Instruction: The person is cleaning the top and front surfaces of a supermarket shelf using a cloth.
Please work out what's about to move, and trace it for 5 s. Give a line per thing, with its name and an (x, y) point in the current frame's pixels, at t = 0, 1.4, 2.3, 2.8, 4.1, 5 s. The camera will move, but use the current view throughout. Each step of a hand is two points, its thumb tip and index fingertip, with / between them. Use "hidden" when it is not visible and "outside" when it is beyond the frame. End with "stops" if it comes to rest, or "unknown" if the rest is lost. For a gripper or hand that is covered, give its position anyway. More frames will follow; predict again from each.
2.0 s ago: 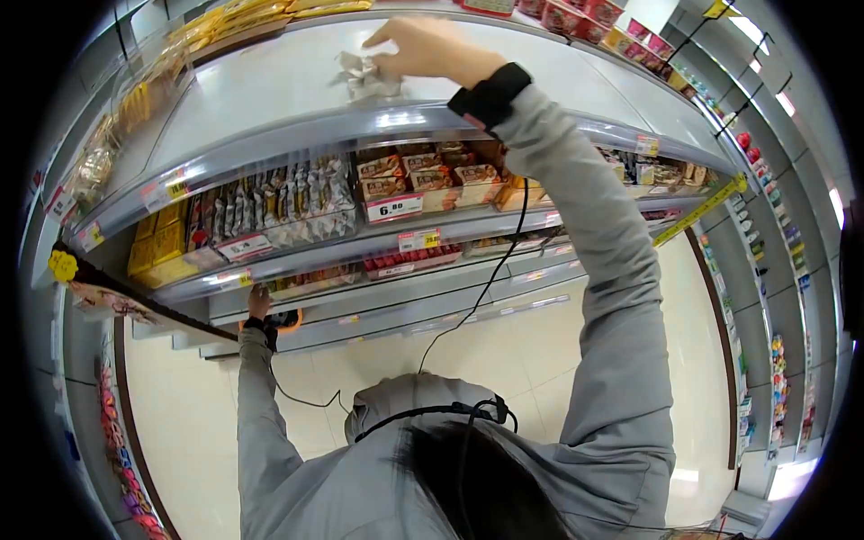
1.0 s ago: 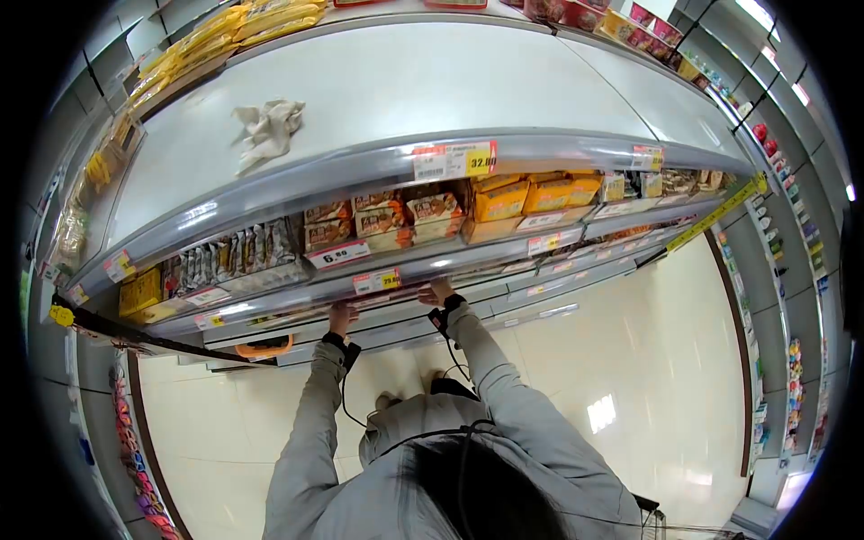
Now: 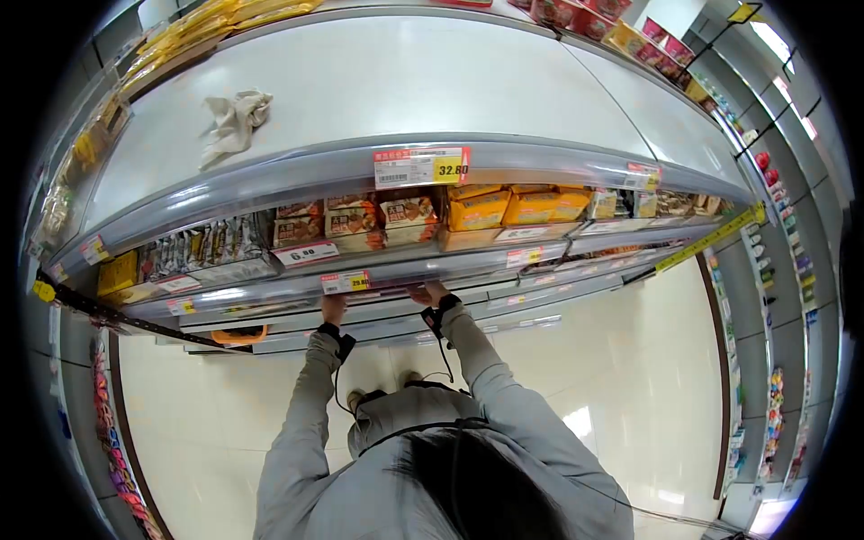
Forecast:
clear plastic bin of cracker packets: (78, 165) (78, 165) (78, 165) (78, 165) (81, 167) (63, 324)
left hand: (337, 284)/(341, 292) (240, 312)/(232, 315) (249, 301)/(244, 293) (189, 360)/(192, 355) unknown
right hand: (423, 274)/(412, 281) (332, 308)/(328, 293) (322, 311)/(320, 287) (283, 371)/(285, 365) (58, 152)/(62, 156) unknown

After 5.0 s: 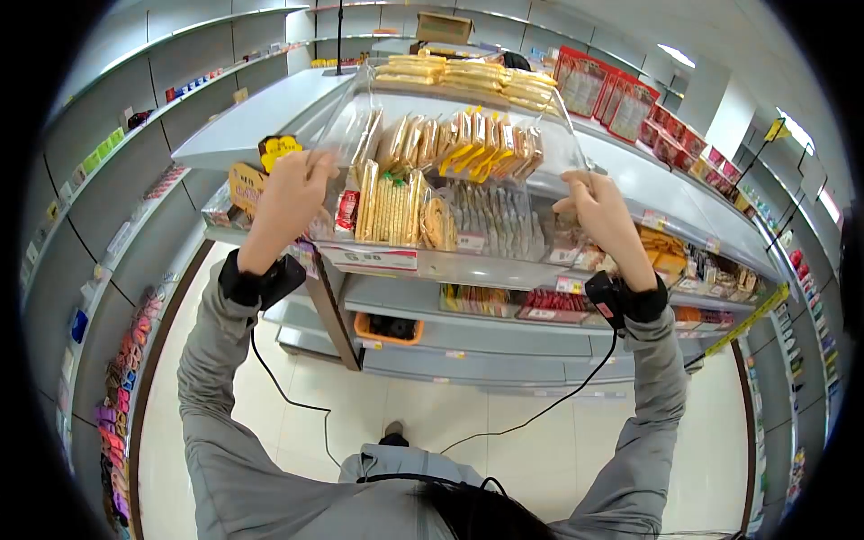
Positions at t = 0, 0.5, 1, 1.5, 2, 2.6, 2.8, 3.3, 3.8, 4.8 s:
clear plastic bin of cracker packets: (445, 182) (433, 302) (391, 364) (387, 324) (393, 311) (388, 306) (389, 304) (392, 305) (396, 302) (390, 298)
left hand: (330, 157)/(329, 167) (312, 299)/(319, 306) (322, 361)/(323, 360) (331, 314)/(332, 312) (344, 282)/(343, 290) (357, 274)/(351, 277) (359, 272)/(354, 274) (361, 281)/(356, 283) (363, 279)/(358, 280) (351, 336)/(352, 327)
right hand: (575, 178)/(564, 179) (560, 306)/(555, 314) (458, 363)/(460, 367) (436, 318)/(438, 318) (433, 297)/(438, 303) (434, 300)/(433, 310) (432, 302)/(435, 295) (428, 309)/(437, 299) (437, 309)/(437, 300) (596, 169)/(586, 157)

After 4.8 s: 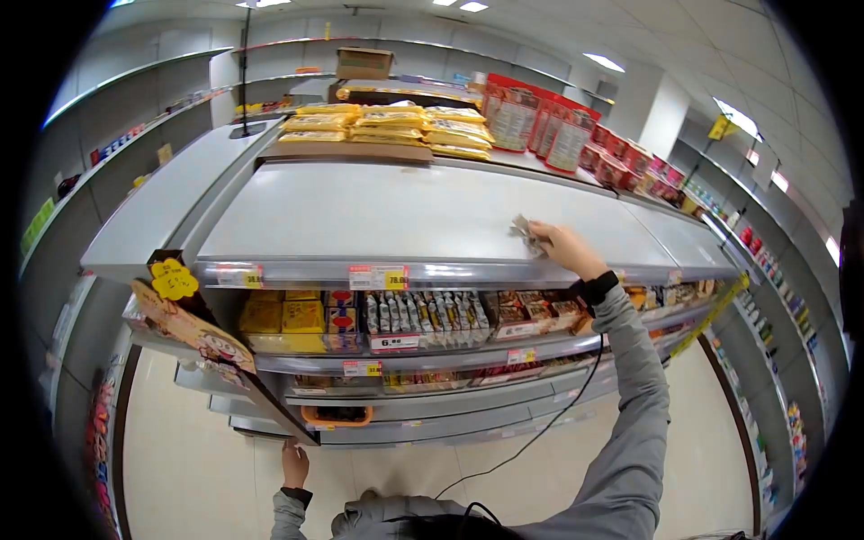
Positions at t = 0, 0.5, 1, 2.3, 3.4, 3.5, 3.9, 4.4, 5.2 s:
crumpled white cloth: (527, 235) (510, 234) (321, 234) (345, 228) (304, 199) (360, 199) (237, 232) (213, 241) (358, 219)
left hand: (297, 446)/(296, 436) (297, 457)/(297, 450) (276, 458)/(276, 452) (265, 446)/(265, 440) (258, 443)/(257, 436) (260, 444)/(260, 437) (270, 440)/(269, 432) (271, 447)/(271, 440) (262, 453)/(262, 447)
right hand: (543, 239)/(529, 225) (521, 239)/(509, 232) (327, 239)/(312, 231) (348, 240)/(344, 237) (307, 205)/(305, 201) (360, 201)/(354, 204) (241, 234)/(227, 238) (226, 244)/(210, 248) (366, 225)/(355, 225)

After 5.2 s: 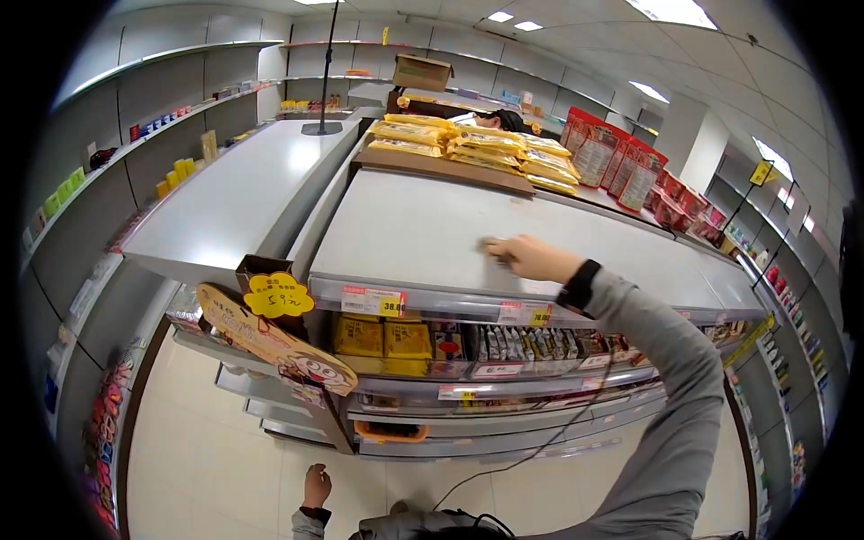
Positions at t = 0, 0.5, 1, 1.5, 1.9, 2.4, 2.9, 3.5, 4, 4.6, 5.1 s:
crumpled white cloth: (490, 250) (548, 263) (434, 230) (618, 269) (510, 248) (663, 273) (617, 274) (703, 286) (711, 289) (702, 276) (698, 275)
left hand: (324, 471)/(324, 464) (340, 459)/(342, 452) (344, 478)/(346, 473) (358, 466)/(359, 460) (383, 466)/(383, 462) (469, 460)/(468, 456) (509, 461)/(506, 459) (516, 441)/(513, 440) (553, 429)/(546, 427) (568, 432)/(564, 430) (573, 438)/(569, 436)
right hand: (508, 259)/(495, 258) (561, 272)/(541, 266) (461, 239)/(439, 233) (625, 280)/(611, 269) (524, 260)/(510, 252) (668, 284)/(659, 274) (623, 282)/(615, 278) (708, 293)/(700, 283) (716, 294)/(709, 291) (706, 280)/(701, 279) (704, 278)/(696, 275)

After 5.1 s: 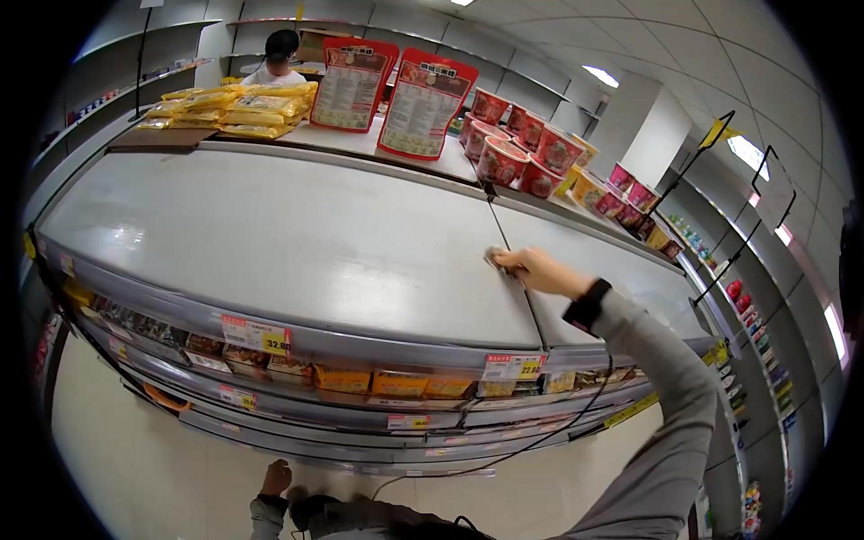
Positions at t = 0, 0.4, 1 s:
crumpled white cloth: (498, 261) (474, 267) (504, 265)
right hand: (517, 269)/(494, 260) (494, 270)/(466, 260) (516, 272)/(500, 266)

